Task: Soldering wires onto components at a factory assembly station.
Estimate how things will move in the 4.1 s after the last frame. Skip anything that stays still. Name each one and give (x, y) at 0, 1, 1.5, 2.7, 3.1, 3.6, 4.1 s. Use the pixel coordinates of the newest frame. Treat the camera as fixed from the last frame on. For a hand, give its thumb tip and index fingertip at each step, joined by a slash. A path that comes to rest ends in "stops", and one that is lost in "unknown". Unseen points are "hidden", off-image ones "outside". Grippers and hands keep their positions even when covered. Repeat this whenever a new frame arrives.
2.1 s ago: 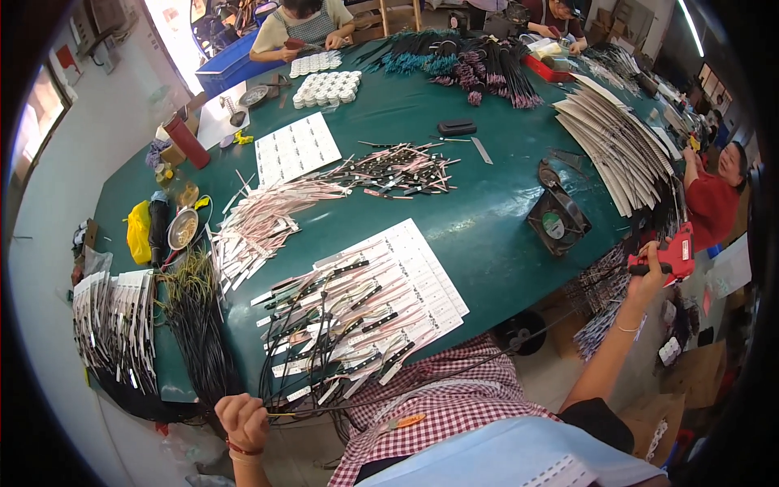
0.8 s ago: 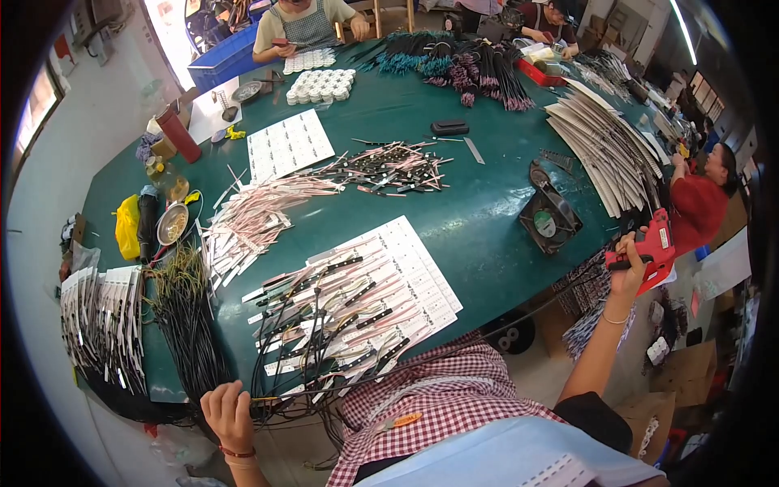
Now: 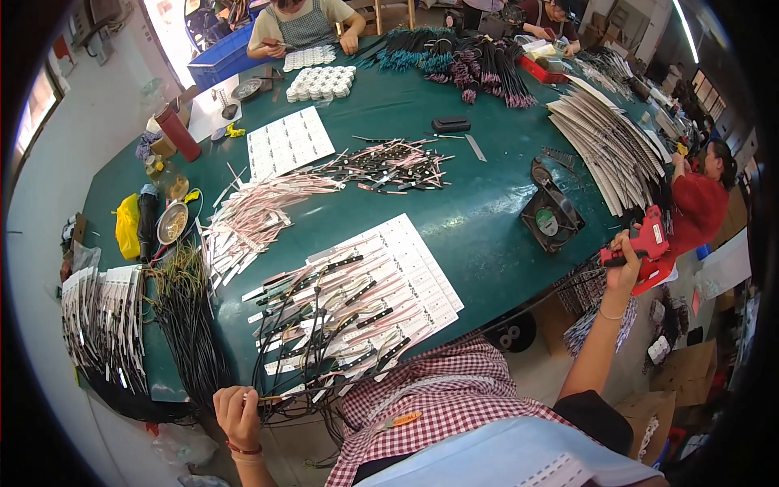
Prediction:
red soldering gun: (650, 236) (600, 260) (630, 253) (603, 255) (534, 286) (528, 284) (551, 255)
black cable with yellow-green leads: (432, 351) (375, 339) (399, 343) (414, 384) (376, 394) (477, 327) (277, 422)
left hand: (252, 397)/(251, 394) (182, 372)/(180, 369) (225, 384)/(224, 383) (246, 447)/(245, 443) (281, 420)/(278, 418) (462, 332)/(454, 333) (143, 310)/(135, 298)
right hand: (623, 237)/(632, 222) (556, 269)/(576, 246) (591, 259)/(611, 241) (559, 275)/(572, 243) (489, 316)/(499, 283) (493, 317)/(501, 285) (530, 279)/(523, 256)

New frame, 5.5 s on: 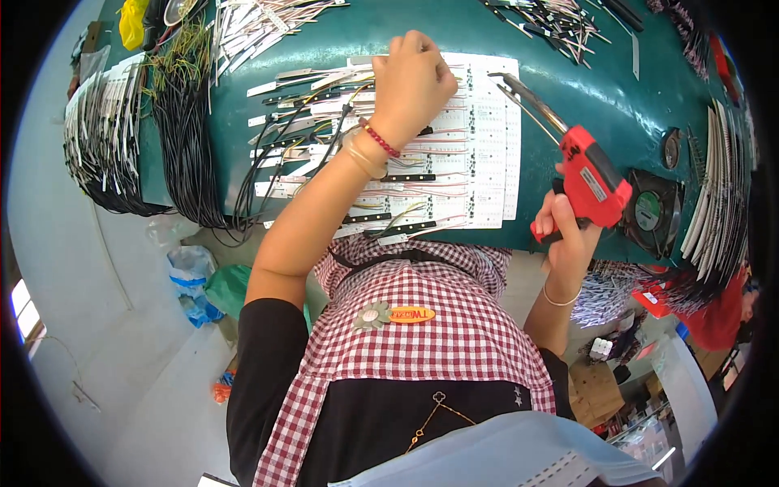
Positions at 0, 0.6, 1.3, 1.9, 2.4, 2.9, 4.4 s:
red soldering gun: (589, 174) (562, 155) (562, 166) (561, 169) (556, 169) (571, 161) (560, 159)
black cable with yellow-green leads: (331, 151) (356, 197) (357, 197) (358, 199) (359, 200) (359, 198) (362, 193)
right hand: (558, 194)/(561, 167) (537, 178)/(540, 163) (535, 187)/(534, 188) (533, 189)/(537, 173) (529, 190)/(533, 181) (543, 182)/(543, 163) (533, 183)/(534, 171)

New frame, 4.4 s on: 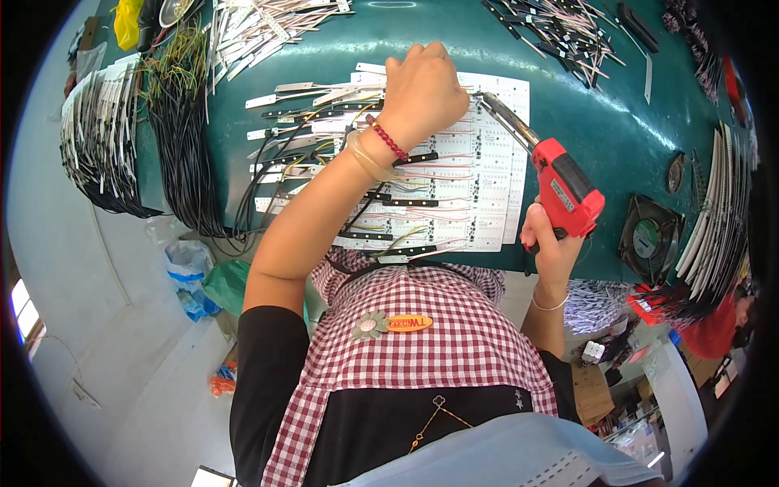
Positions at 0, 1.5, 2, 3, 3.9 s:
red soldering gun: (564, 185) (563, 185) (574, 186) (575, 187) (590, 192)
left hand: (451, 86)/(443, 91) (457, 86)/(447, 92) (457, 86)/(448, 91) (458, 86)/(451, 90) (458, 101)/(451, 100)
right hand: (534, 208)/(536, 195) (536, 207)/(540, 191) (543, 208)/(546, 188) (541, 207)/(545, 189) (554, 211)/(559, 188)

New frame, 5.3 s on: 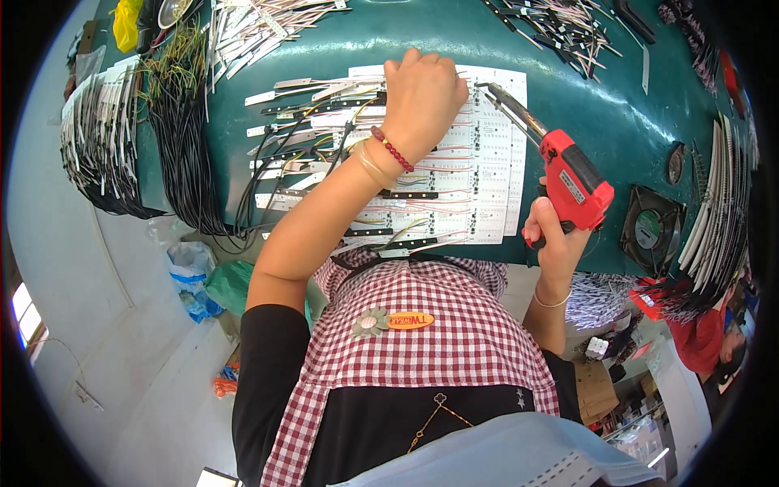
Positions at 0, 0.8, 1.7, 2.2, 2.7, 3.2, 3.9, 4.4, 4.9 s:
red soldering gun: (573, 178) (572, 177) (569, 182) (604, 198) (593, 217) (593, 224) (607, 227) (634, 246) (649, 246)
black cable with yellow-green leads: (342, 241) (359, 210) (367, 199) (372, 192) (359, 207) (309, 181) (309, 181) (309, 181) hidden
black cable with yellow-green leads: hidden hidden hidden hidden hidden hidden hidden (180, 186) (214, 216)
right hand: (540, 199)/(543, 180) (541, 200)/(544, 181) (538, 204)/(541, 186) (571, 217)/(569, 191) (569, 234)/(568, 206) (565, 235)/(567, 210) (582, 239)/(584, 212) (604, 251)/(611, 223) (623, 244)/(628, 216)

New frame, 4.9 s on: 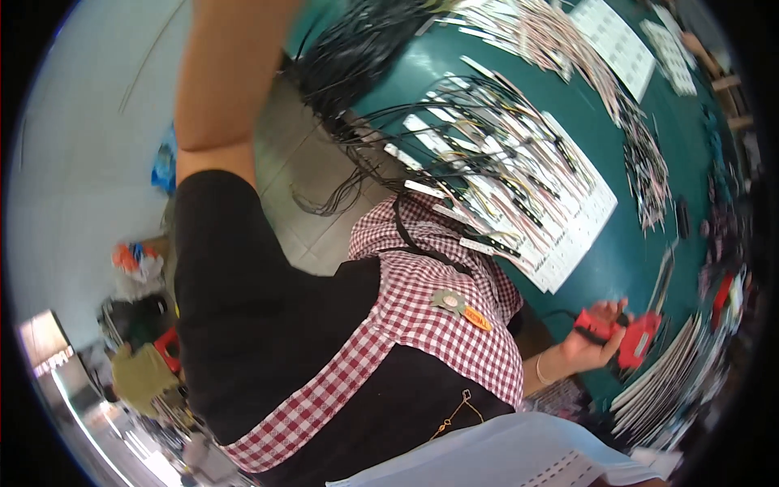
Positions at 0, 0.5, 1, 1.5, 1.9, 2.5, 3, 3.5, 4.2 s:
red soldering gun: (637, 338) (621, 299) (620, 295) (605, 279) (608, 285) (595, 289) (592, 292) (589, 303) (575, 294)
black cable with yellow-green leads: (364, 95) (424, 180) (453, 193) (441, 197) (411, 211) (421, 209) (425, 217) (469, 154) (456, 164)
right hand: (620, 332)/(631, 314) (593, 279)/(608, 274) (585, 276)/(599, 272) (569, 266)/(588, 262) (572, 269)/(590, 265) (561, 272)/(578, 267) (558, 275)/(571, 271) (566, 299)/(575, 288) (553, 294)/(559, 290)

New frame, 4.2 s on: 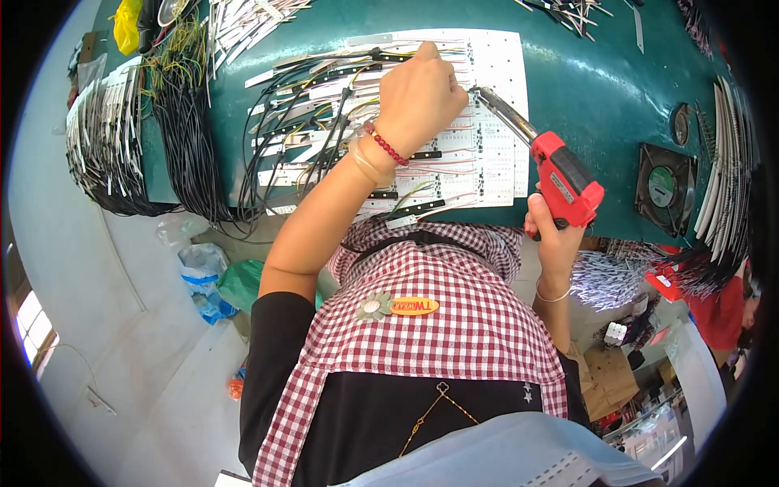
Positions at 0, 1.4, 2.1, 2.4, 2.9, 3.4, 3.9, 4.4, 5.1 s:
red soldering gun: (564, 178) (565, 188) (575, 192) (569, 187) (562, 188) (562, 188) (580, 193) (597, 199) (621, 207)
black cable with yellow-green leads: (326, 164) (327, 167) (329, 167) (333, 164) (345, 154) (350, 151) (352, 151) (353, 161) (353, 161)
left hand: (452, 86)/(441, 90) (451, 88)/(441, 90) (457, 93)/(450, 90) (458, 90)/(450, 88) (458, 87)/(449, 87) (460, 87)/(454, 86) (463, 88)/(458, 86) (323, 44)/(307, 34) (175, 56)/(176, 66)
right hand: (534, 198)/(542, 185) (534, 205)/(536, 191) (544, 207)/(548, 185) (536, 205)/(541, 183) (529, 206)/(532, 192) (530, 204)/(534, 190) (544, 206)/(548, 184) (570, 209)/(565, 185) (592, 213)/(590, 191)

